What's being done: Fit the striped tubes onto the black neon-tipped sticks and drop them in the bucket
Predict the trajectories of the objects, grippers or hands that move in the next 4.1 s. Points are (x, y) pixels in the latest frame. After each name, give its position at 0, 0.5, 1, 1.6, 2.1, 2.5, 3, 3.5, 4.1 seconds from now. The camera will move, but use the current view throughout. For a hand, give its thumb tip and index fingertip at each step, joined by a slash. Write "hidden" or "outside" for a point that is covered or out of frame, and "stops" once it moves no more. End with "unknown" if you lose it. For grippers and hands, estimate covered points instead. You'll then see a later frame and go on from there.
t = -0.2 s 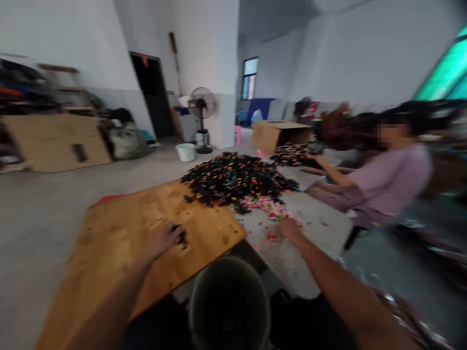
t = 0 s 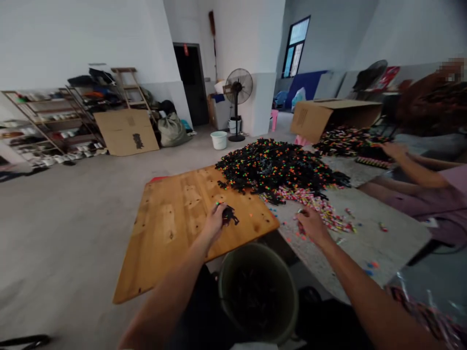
bunch of black neon-tipped sticks: (228, 213) (250, 216) (252, 219) (253, 219) (254, 219) (253, 223) hidden hidden hidden
small pink striped tube: (300, 211) (266, 230) (269, 231) (271, 229) (270, 231) (271, 232) (278, 243) (316, 211) (314, 204)
left hand: (228, 203)/(229, 208) (247, 203)/(248, 209) (247, 205)/(249, 210) (245, 207)/(247, 213) (246, 208)/(248, 214) (245, 211)/(247, 217) (234, 216)/(239, 221) (265, 200)/(271, 197) (280, 201)/(280, 199)
right hand: (293, 213)/(298, 217) (268, 229)/(269, 229) (272, 231)/(270, 229) (275, 228)/(273, 229) (275, 227)/(273, 230) (276, 228)/(274, 232) (279, 239)/(278, 245) (319, 217)/(313, 213) (312, 208)/(312, 207)

